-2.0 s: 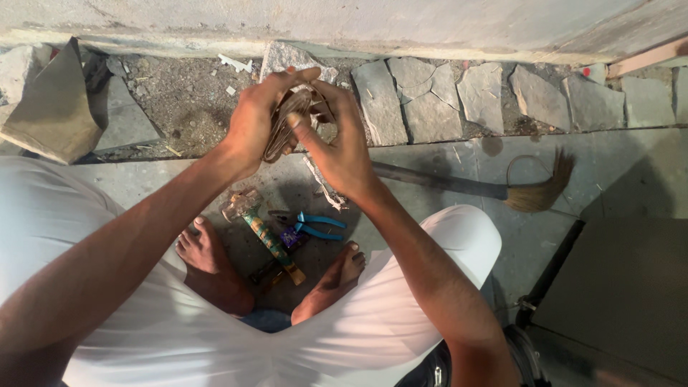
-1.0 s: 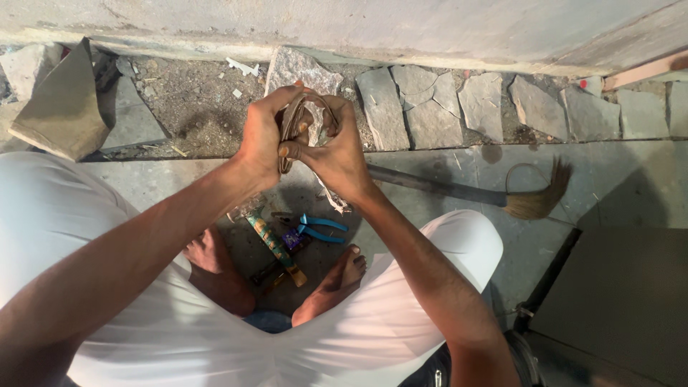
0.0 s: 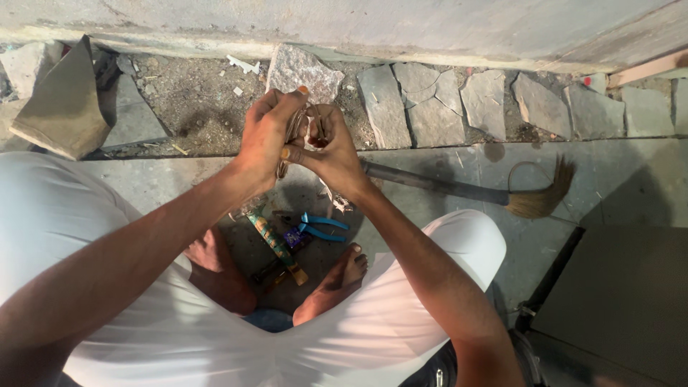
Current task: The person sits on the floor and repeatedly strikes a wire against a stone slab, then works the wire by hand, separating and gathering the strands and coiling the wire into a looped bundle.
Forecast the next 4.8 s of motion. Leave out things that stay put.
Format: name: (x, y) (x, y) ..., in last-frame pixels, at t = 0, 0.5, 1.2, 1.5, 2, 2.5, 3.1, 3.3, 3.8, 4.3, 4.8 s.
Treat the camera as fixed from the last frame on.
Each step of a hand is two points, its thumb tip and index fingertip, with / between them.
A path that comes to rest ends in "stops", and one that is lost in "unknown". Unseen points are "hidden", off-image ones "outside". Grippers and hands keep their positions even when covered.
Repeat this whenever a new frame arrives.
coiled copper wire bundle: (292, 131) (283, 124) (288, 131) (285, 132) (278, 126) (300, 139) (312, 153) (313, 159) (329, 165) (325, 171) (316, 151)
left hand: (300, 88)/(294, 108) (292, 81)/(290, 101) (289, 87)/(288, 92) (281, 84)/(292, 100) (255, 73)/(272, 92) (313, 149)/(285, 138) (322, 163)/(288, 160) (323, 165)/(291, 165) (336, 172)/(324, 187) (335, 161)/(330, 185) (318, 122)/(330, 154)
right hand: (284, 152)/(308, 119) (266, 173)/(314, 101) (267, 171)/(310, 107) (274, 172)/(291, 126) (275, 163)/(276, 130) (329, 162)/(305, 125) (318, 175)/(324, 158) (320, 186)/(332, 170) (328, 176)/(335, 164) (351, 142)/(346, 156) (351, 112)/(344, 131)

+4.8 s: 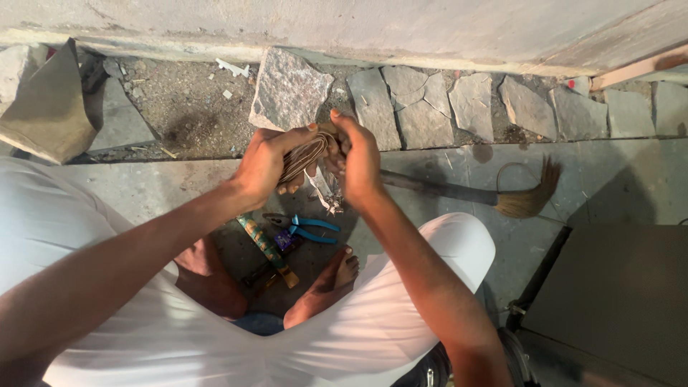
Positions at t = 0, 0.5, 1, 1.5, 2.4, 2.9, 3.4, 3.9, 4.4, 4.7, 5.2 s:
coiled copper wire bundle: (305, 154) (312, 146) (313, 151) (314, 160) (278, 120) (270, 118) (290, 104) (298, 128) (284, 99) (279, 95) (300, 131)
left hand: (307, 124)/(319, 156) (311, 115)/(326, 149) (307, 122)/(313, 149) (306, 134)/(317, 153) (261, 85)/(284, 125) (253, 85)/(277, 106) (294, 92)/(287, 80) (305, 120)/(282, 113) (276, 90)/(265, 82) (279, 94)/(277, 83) (319, 141)/(323, 124)
right hand: (340, 114)/(333, 133) (339, 111)/(324, 127) (333, 125)/(299, 124) (330, 135)/(303, 137) (304, 140)/(284, 141) (285, 155)/(267, 152) (319, 125)/(302, 125) (303, 138)/(303, 146) (299, 153)/(299, 150) (313, 139)/(313, 135) (346, 117)/(338, 83)

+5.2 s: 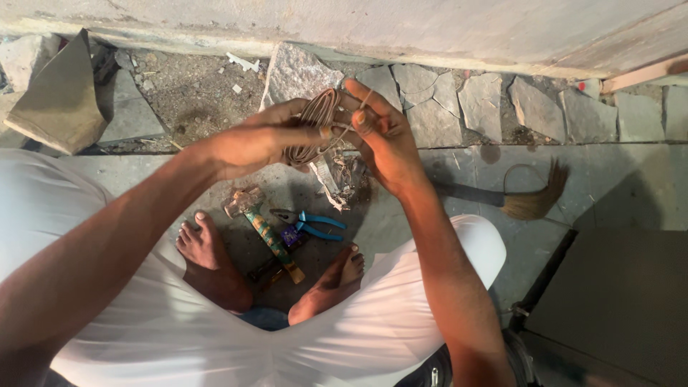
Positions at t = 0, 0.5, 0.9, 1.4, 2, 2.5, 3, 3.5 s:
coiled copper wire bundle: (311, 127) (313, 134) (315, 138) (334, 182) (330, 213) (332, 213) (334, 201) (338, 234)
left hand: (331, 138)/(334, 121) (321, 150)/(303, 129) (324, 146)/(308, 137) (320, 198)/(326, 167) (312, 221)/(323, 198) (320, 219)/(329, 194) (347, 238)/(321, 189) (339, 230)/(319, 213)
right hand: (357, 114)/(350, 80) (331, 122)/(327, 114) (346, 105)/(343, 106) (378, 103)/(346, 145) (332, 139)/(304, 174) (343, 135)/(304, 158) (360, 121)/(319, 153) (338, 140)/(310, 180)

